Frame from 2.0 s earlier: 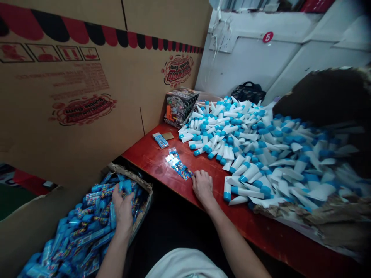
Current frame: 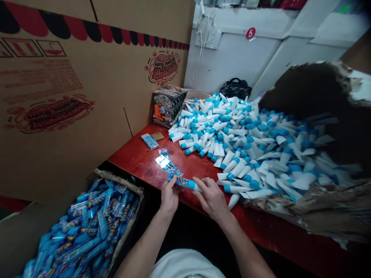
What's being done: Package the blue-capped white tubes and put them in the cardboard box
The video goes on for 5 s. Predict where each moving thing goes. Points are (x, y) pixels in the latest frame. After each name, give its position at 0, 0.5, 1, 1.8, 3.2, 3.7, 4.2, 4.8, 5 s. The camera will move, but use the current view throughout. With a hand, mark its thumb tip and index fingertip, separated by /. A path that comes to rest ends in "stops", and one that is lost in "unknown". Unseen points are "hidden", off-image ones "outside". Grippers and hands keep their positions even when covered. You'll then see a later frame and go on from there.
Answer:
blue-capped white tube: (198, 187) (200, 192) (198, 193) (190, 189) (111, 193) hidden hidden hidden hidden
blue printed plastic sleeve: (180, 181) (182, 182) (182, 181) (191, 190) (112, 195) hidden hidden hidden hidden
blue-capped white tube: (234, 201) (234, 201) (234, 201) (234, 201) (234, 201) (234, 201) (234, 201) (228, 201) (220, 192)
blue printed plastic sleeve: hidden hidden hidden hidden (172, 170) (179, 173) (192, 187) (192, 186) (187, 186)
left hand: (177, 175)/(177, 177) (180, 176)/(180, 177) (189, 183)/(196, 184) (192, 184)/(193, 185) (119, 191)/(109, 190) (175, 183)/(174, 177) unknown
right hand: (195, 191)/(192, 177) (197, 193)/(191, 179) (200, 196)/(198, 199) (194, 203)/(193, 209) (177, 172)/(180, 171) (187, 176)/(183, 177) (197, 187)/(199, 196) (228, 201)/(225, 202) (226, 194)/(225, 191)

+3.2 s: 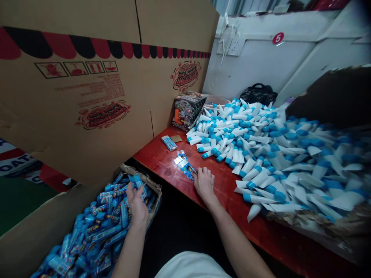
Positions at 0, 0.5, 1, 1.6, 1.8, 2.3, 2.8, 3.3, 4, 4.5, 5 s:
blue-capped white tube: (253, 212) (253, 212) (253, 212) (247, 209) (239, 197) (223, 191) (212, 191) (212, 194) (189, 189) (145, 187) hidden
blue printed plastic sleeve: (189, 171) (197, 174) (210, 190) (210, 188) (205, 187) (200, 184) (199, 173) (205, 187) (191, 191) (143, 189) hidden
left hand: (143, 184)/(135, 182) (194, 183)/(192, 178) unknown
right hand: (194, 173)/(197, 173) (205, 178)/(201, 179) (216, 190)/(217, 200) (247, 209)/(244, 210) (247, 200)/(246, 197) (234, 197)/(236, 193) (217, 202)/(217, 204) (217, 202)/(217, 206) (197, 199)/(202, 207) (221, 186)/(219, 181) (196, 171)/(197, 172)

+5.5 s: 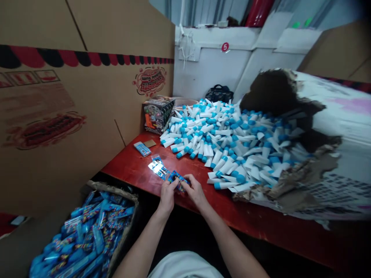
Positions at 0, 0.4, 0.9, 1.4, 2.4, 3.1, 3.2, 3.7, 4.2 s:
blue-capped white tube: (216, 181) (207, 180) (193, 179) (192, 185) (201, 194) (202, 192) (201, 192) (197, 198) (210, 192)
blue printed plastic sleeve: (177, 180) (182, 186) (173, 182) (175, 182) (181, 187) (182, 186) (182, 186) (181, 184) (188, 189)
left hand: (179, 177)/(179, 179) (182, 175)/(181, 180) (171, 174)/(173, 179) (175, 177)/(176, 178) (180, 180)/(184, 182) (181, 180)/(185, 182) (181, 180)/(185, 181) (181, 180)/(184, 181) (189, 183)/(194, 185)
right hand: (182, 182)/(182, 184) (202, 182)/(203, 183) (205, 172)/(204, 174) (205, 185)/(205, 185) (217, 197)/(216, 195) (216, 197)/(215, 196) (214, 197)/(214, 195) (198, 204)/(196, 196) (200, 197)/(203, 194)

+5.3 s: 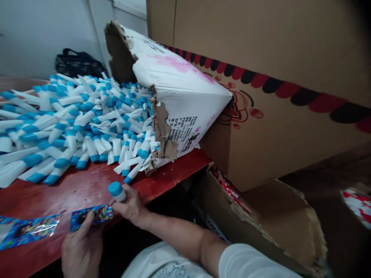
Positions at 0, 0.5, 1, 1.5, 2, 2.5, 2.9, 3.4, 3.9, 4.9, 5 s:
blue-capped white tube: hidden (112, 201) (106, 203) (105, 220) (96, 226) (67, 232) (66, 252) outside hidden hidden hidden
blue printed plastic sleeve: hidden (86, 223) (74, 229) (64, 235) (52, 237) (53, 233) (55, 253) outside hidden hidden hidden
blue printed plastic sleeve: hidden hidden hidden hidden hidden hidden hidden hidden (23, 241) (28, 231) (35, 227)

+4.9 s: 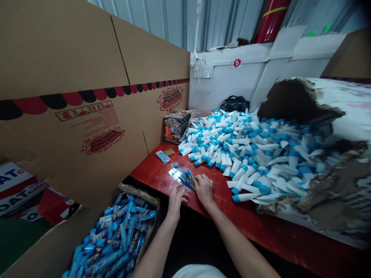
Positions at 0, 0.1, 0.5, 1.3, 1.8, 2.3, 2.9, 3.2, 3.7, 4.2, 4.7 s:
blue-capped white tube: (245, 197) (245, 197) (245, 197) (243, 198) (211, 190) (215, 196) (213, 196) (204, 192) (190, 195) (158, 194) hidden
blue printed plastic sleeve: (189, 179) (192, 180) (200, 180) (199, 183) (194, 185) (200, 187) (197, 184) (199, 187) (191, 196) (159, 195) hidden
left hand: (186, 187)/(183, 184) (189, 183)/(185, 181) (203, 180)/(202, 181) (199, 180)/(199, 187) (193, 181)/(192, 183) (198, 183)/(197, 184) (201, 184)/(205, 186) (207, 191)/(210, 192) (189, 188)/(190, 189) (164, 194)/(163, 193) (159, 196)/(155, 191)
right hand: (194, 179)/(194, 181) (197, 180)/(197, 183) (206, 184)/(206, 182) (244, 198)/(238, 197) (212, 194)/(209, 182) (216, 199)/(210, 185) (221, 199)/(217, 201) (210, 196)/(207, 201) (193, 202)/(197, 208) (173, 200)/(177, 203) (191, 184)/(191, 186)

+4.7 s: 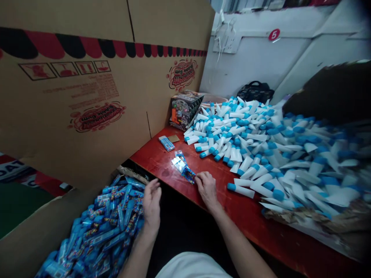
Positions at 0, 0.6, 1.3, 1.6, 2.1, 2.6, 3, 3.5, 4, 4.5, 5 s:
blue-capped white tube: (241, 190) (241, 190) (241, 190) (241, 190) (241, 190) (237, 189) (221, 191) (216, 199) (216, 195) stops
blue printed plastic sleeve: (189, 175) (218, 187) (223, 174) (216, 174) (212, 175) (204, 179) (203, 182) (204, 186) (209, 185) (211, 177) (212, 175)
left hand: (161, 188)/(156, 180) (220, 182)/(217, 185) (208, 170)/(201, 159) (206, 171)/(206, 161) (213, 172)/(213, 174) (205, 170)/(204, 175) (201, 172)/(202, 176) (202, 175)/(203, 176) (203, 176)/(212, 178) (208, 180)/(214, 180) (213, 183)/(218, 182)
right hand: (196, 177)/(195, 179) (221, 187)/(223, 194) (227, 178)/(224, 180) (220, 177)/(218, 180) (214, 175)/(216, 183) (239, 192)/(233, 185) (221, 196)/(218, 181) (215, 201)/(212, 183) (215, 197)/(211, 184) (218, 194)/(215, 182) (217, 194)/(214, 183)

